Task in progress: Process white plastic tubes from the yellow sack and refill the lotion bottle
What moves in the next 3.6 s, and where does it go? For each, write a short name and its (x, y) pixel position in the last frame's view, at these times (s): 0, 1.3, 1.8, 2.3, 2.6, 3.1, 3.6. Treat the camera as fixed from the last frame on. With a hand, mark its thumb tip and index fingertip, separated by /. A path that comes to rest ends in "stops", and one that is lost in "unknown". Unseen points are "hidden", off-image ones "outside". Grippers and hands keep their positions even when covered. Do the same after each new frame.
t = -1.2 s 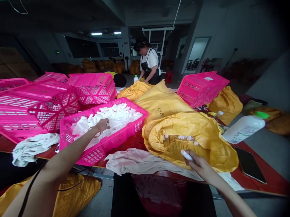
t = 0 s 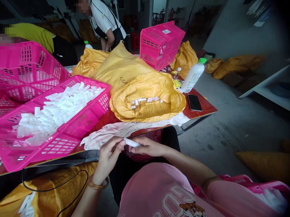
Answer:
white plastic tube cap: (134, 143) (137, 138) (140, 142) (134, 143) (130, 142) (136, 151) (134, 146)
white plastic tube: (127, 141) (133, 137) (135, 140) (128, 142) (125, 142) (130, 147) (130, 145)
left hand: (124, 142)/(125, 143) (132, 137)/(131, 147) (135, 146)/(135, 145) (121, 132)/(127, 127) (124, 142)/(124, 138) (128, 145)/(128, 142) (128, 147)/(131, 141)
right hand: (131, 150)/(130, 150) (140, 140)/(137, 138) (140, 143)/(137, 141) (135, 145)/(131, 143) (130, 146)/(127, 137) (131, 148)/(135, 151) (132, 149)/(131, 154)

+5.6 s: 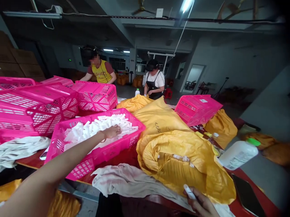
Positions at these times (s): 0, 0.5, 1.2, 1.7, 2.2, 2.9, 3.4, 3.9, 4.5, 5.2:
white plastic tube cap: (189, 192) (188, 212) outside outside outside outside outside hidden hidden hidden
white plastic tube: hidden (102, 121) (157, 209) (162, 211) outside outside outside hidden hidden hidden
left hand: (122, 132)/(120, 134) (108, 120)/(104, 126) (156, 212)/(154, 200) (159, 213)/(160, 200) outside outside outside (126, 183)/(129, 174) (114, 138)/(110, 138) (156, 203)/(155, 194)
right hand: (187, 197)/(184, 196) outside/(180, 209) outside outside outside outside outside (168, 174)/(163, 172) unknown

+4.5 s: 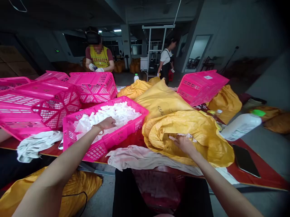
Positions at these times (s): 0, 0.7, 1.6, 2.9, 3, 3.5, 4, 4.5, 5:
white plastic tube cap: hidden (178, 173) (167, 179) hidden hidden hidden hidden hidden hidden
white plastic tube: hidden (165, 167) (163, 177) hidden hidden hidden hidden hidden hidden
white plastic tube cap: hidden hidden hidden (181, 135) (184, 137) (187, 166) (170, 181) (172, 187) (168, 191)
white plastic tube: hidden hidden hidden hidden hidden (119, 126) (163, 178) (164, 180) (163, 188)
left hand: (119, 125)/(115, 126) (164, 171)/(162, 164) (165, 176)/(160, 184) (109, 122)/(107, 123) (113, 124)/(109, 125) (122, 127)/(119, 124) (166, 181)/(165, 174) (160, 181)/(163, 183) (167, 198)/(171, 195)

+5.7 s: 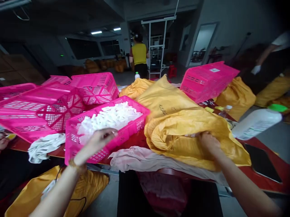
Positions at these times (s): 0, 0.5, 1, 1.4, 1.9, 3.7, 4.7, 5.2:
white plastic tube cap: hidden hidden (186, 178) (175, 186) (168, 178) hidden hidden hidden
white plastic tube: hidden hidden (163, 171) (167, 181) (165, 177) hidden hidden hidden
white plastic tube cap: hidden hidden hidden hidden hidden hidden (182, 173) (184, 199)
white plastic tube: hidden hidden hidden hidden hidden hidden (155, 183) (160, 180)
left hand: (116, 134)/(118, 133) (114, 125)/(112, 123) (162, 174)/(162, 163) (170, 183)/(168, 173) (167, 176)/(163, 185) (105, 133)/(102, 131) (155, 179)/(152, 174) (158, 183)/(157, 174)

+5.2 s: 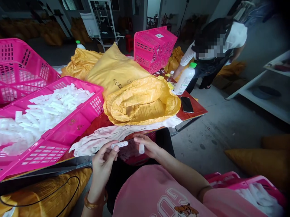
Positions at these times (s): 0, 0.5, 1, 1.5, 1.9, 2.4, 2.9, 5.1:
white plastic tube cap: (142, 148) (139, 135) (136, 145) (133, 152) (131, 145) (132, 143) (135, 142) hidden
white plastic tube: (120, 145) (131, 146) (127, 147) (126, 148) (124, 143) (125, 141) (129, 140) hidden
left hand: (117, 148)/(116, 142) (126, 146)/(127, 142) (128, 149)/(129, 143) (123, 149)/(123, 145) (123, 144)/(123, 151) (125, 140)/(124, 150) (128, 140)/(127, 149) (21, 120)/(22, 121)
right hand: (135, 140)/(135, 138) (132, 137)/(132, 144) (131, 148)/(134, 148) (133, 158)/(130, 161) (129, 150)/(127, 149) (134, 144)/(133, 143) (133, 147)/(134, 146) (137, 108)/(137, 108)

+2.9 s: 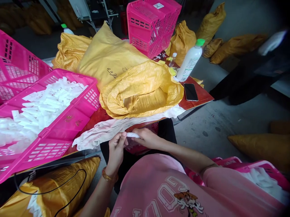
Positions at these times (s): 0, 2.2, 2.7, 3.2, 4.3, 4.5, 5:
white plastic tube cap: hidden (133, 98) (146, 102) (135, 138) (132, 141) (132, 142) (134, 143)
white plastic tube: hidden hidden hidden (120, 141) (124, 140) (123, 139) (127, 143)
left hand: (126, 134)/(126, 143) (10, 121)/(14, 122) unknown
right hand: (132, 140)/(133, 140) (135, 99)/(135, 100) (144, 104)/(143, 104) (130, 144)/(131, 142) (128, 146)/(127, 145) (128, 149)/(126, 147) (130, 149)/(129, 149)

